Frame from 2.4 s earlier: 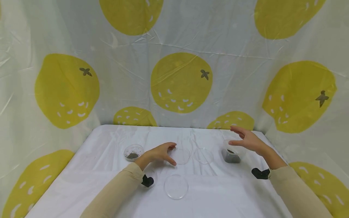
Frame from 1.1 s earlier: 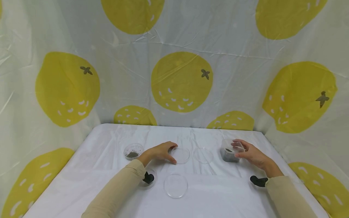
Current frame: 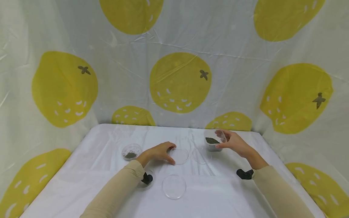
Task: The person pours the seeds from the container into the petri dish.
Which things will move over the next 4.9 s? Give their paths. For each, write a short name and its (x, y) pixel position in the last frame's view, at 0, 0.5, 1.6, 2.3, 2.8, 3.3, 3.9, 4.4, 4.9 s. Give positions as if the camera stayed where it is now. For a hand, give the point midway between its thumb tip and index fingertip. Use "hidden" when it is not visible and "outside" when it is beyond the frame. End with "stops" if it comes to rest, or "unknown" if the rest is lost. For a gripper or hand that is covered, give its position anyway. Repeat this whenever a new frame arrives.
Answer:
clear plastic seed container: (214, 140) (205, 138) (193, 139) (188, 141) (186, 142) (185, 143) (184, 144) stops
right hand: (220, 139) (210, 137) (197, 138) (193, 140) (191, 142) (190, 143) (188, 144) stops

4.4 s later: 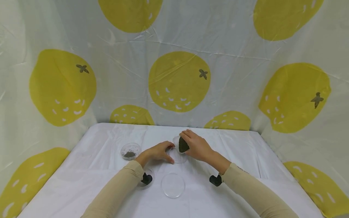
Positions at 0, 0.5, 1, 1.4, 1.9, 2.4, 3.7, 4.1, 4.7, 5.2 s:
clear plastic seed container: (182, 144) (181, 144) (181, 145) (181, 144) (182, 143) (185, 139) (203, 138) (213, 139) (227, 146) (232, 152)
right hand: (187, 144) (186, 145) (186, 145) (186, 144) (186, 143) (191, 139) (208, 134) (219, 137) (233, 143) (239, 149)

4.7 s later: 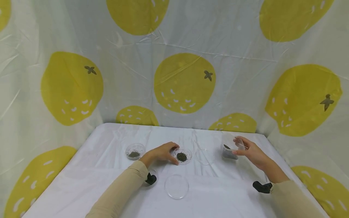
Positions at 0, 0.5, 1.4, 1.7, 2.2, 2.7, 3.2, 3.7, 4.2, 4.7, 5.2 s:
clear plastic seed container: (231, 148) (236, 154) stops
clear petri dish lid: (206, 157) (206, 157) (206, 157) (206, 157) (206, 157) (206, 157) (206, 157) (205, 157) (201, 157) (196, 150) (189, 148)
right hand: (238, 145) (244, 152) (248, 137) (241, 134) (227, 134) (214, 144) (210, 156) (210, 158) (206, 158) (201, 150) (193, 148)

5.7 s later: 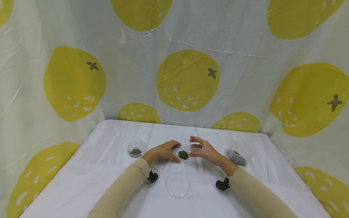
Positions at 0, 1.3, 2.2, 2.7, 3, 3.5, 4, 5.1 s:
clear petri dish lid: (188, 148) (183, 151) stops
left hand: (185, 154) (184, 154) (184, 154) (184, 154) (183, 153) (180, 148) (167, 146) (144, 170)
right hand: (193, 146) (186, 152) (186, 153) (186, 153) (186, 151) (192, 145) (205, 139) (245, 140)

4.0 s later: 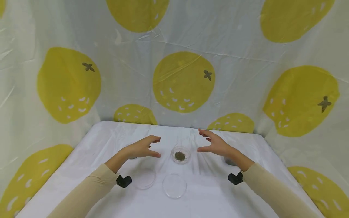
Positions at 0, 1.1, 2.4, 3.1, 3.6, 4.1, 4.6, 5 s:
clear plastic seed container: (232, 159) (232, 159) (233, 154) (232, 152) (229, 145) (224, 141) (214, 139) (205, 138)
left hand: (163, 147) (140, 171) (142, 178) stops
right hand: (202, 140) (240, 140) (241, 151) (239, 148) (237, 143) (232, 139) (220, 136) (211, 136)

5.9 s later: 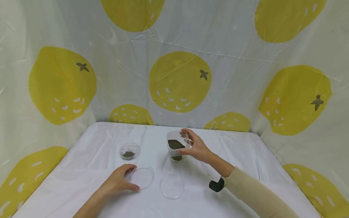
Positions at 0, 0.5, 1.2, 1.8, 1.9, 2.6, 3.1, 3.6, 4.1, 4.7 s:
clear plastic seed container: (177, 144) (169, 146) (160, 153) (156, 157) (156, 157) (154, 160) (151, 162) (150, 164) (149, 165) (148, 166)
right hand: (183, 141) (173, 144) (164, 153) (159, 157) (160, 157) (157, 159) (154, 162) (152, 165) (150, 166) (149, 166)

